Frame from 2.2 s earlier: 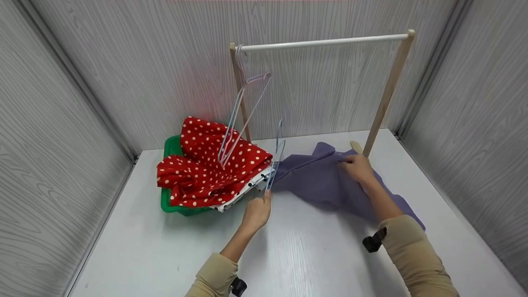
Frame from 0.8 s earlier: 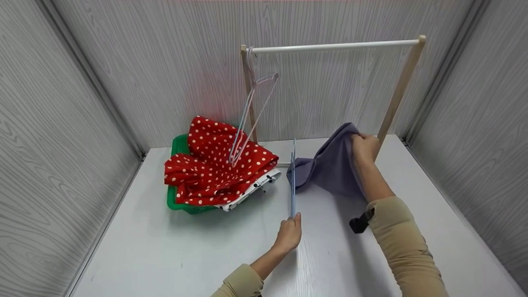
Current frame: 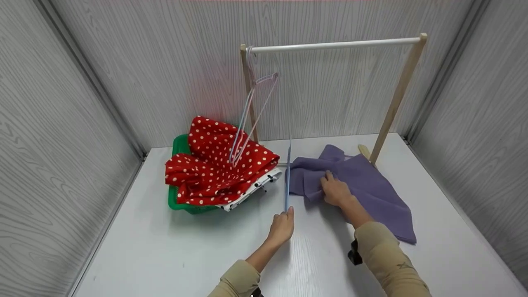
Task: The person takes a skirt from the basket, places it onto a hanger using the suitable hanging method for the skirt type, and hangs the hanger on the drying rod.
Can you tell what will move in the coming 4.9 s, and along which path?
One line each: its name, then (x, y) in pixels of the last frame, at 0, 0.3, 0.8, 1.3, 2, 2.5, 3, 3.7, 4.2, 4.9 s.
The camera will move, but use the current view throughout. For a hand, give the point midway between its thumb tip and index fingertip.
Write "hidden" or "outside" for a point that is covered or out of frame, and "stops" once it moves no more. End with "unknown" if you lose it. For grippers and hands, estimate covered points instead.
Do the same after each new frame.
light blue wire hanger: (288, 173) (288, 175) (288, 176) (285, 175) (296, 172) (305, 174) (307, 177) (314, 190) (324, 190) (331, 171)
purple skirt: (359, 188) (358, 186) (358, 189) (359, 187) (353, 190) (353, 193) (353, 193) (350, 195) (344, 199) (331, 200)
left hand: (288, 210) (286, 211) (285, 212) (285, 212) (295, 211) (295, 218) (297, 216) (278, 188) (287, 185) (288, 202)
right hand: (321, 182) (313, 179) (311, 187) (321, 175) (301, 179) (311, 178) (308, 158) (314, 171) (324, 174) (326, 157)

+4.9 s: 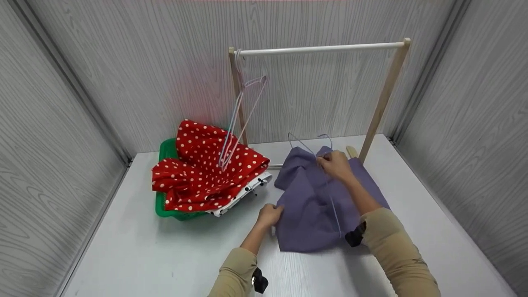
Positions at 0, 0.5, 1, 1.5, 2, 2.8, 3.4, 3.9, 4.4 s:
light blue wire hanger: (321, 173) (314, 170) (311, 170) (314, 165) (320, 172) (323, 181) (327, 173) (329, 171) (337, 172)
purple skirt: (322, 202) (321, 208) (318, 209) (315, 203) (315, 203) (311, 200) (317, 197) (320, 198) (322, 203)
left hand: (279, 205) (276, 181) (272, 186) (281, 190) (281, 184) (266, 159) (291, 184) (293, 190) (289, 194)
right hand: (316, 159) (310, 160) (308, 160) (311, 155) (314, 156) (323, 164) (327, 154) (328, 151) (339, 153)

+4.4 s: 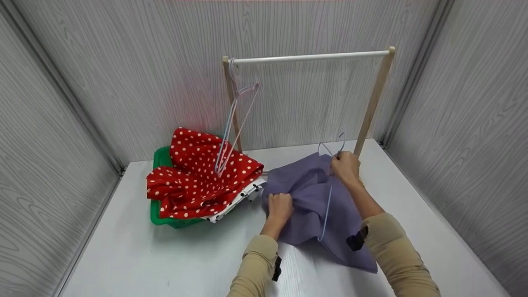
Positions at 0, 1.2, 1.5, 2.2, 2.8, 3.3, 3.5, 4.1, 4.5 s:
light blue wire hanger: (330, 176) (323, 175) (320, 176) (321, 168) (324, 164) (332, 139) (338, 129) (344, 100) (343, 107)
purple skirt: (317, 206) (311, 201) (310, 202) (311, 206) (314, 204) (325, 185) (333, 178) (333, 152) (336, 160)
left hand: (284, 199) (326, 219) (322, 219) (260, 189) (231, 191) stops
right hand: (332, 157) (319, 160) (315, 173) (319, 166) (323, 165) (334, 138) (338, 129) (346, 98) (345, 102)

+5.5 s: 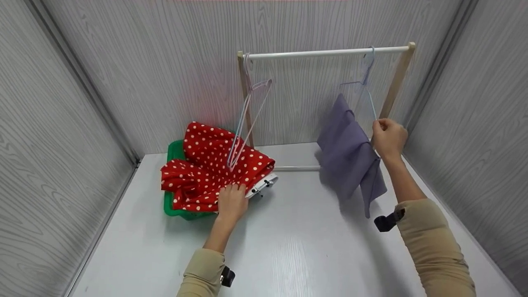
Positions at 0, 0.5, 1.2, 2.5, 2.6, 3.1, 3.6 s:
light blue wire hanger: (365, 106) (392, 104) (392, 104) (386, 99) stops
purple skirt: (351, 154) (378, 150) (374, 148) (369, 146) stops
left hand: (241, 188) (241, 188) (237, 190) (179, 206) stops
right hand: (373, 119) (397, 117) (399, 117) (258, 177) (251, 180) (220, 195) (220, 189)

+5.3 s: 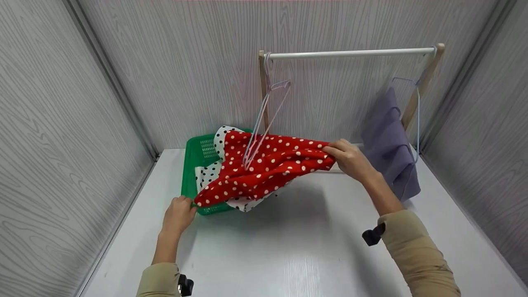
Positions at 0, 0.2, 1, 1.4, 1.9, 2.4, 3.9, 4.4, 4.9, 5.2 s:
red skirt with white polka dots: (262, 165) (270, 166) (318, 172) (361, 166) (355, 158) (338, 168) (324, 173) (334, 154) (344, 153) (353, 175)
left hand: (191, 202) (192, 203) (191, 203) (192, 203) (192, 203) (217, 189) (281, 151) (284, 119) (287, 113) (284, 125)
right hand: (323, 148) (335, 146) (385, 120) (389, 103) (381, 107) (342, 128) (356, 148) (381, 100) (391, 90) (382, 117)

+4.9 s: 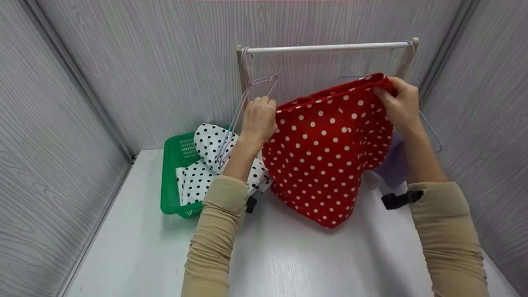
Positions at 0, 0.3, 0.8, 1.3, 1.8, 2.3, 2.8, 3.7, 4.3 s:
red skirt with white polka dots: (326, 148) (336, 171) (335, 166) (333, 160) (308, 183) (311, 184) (302, 187) (297, 192) (295, 193)
left hand: (268, 110) (265, 122) (271, 129) (273, 131) (292, 120) (286, 142) (270, 148) (284, 142) (277, 132)
right hand: (370, 84) (362, 112) (363, 108) (359, 104) (319, 173) (291, 207) (289, 200) (292, 149) (311, 163)

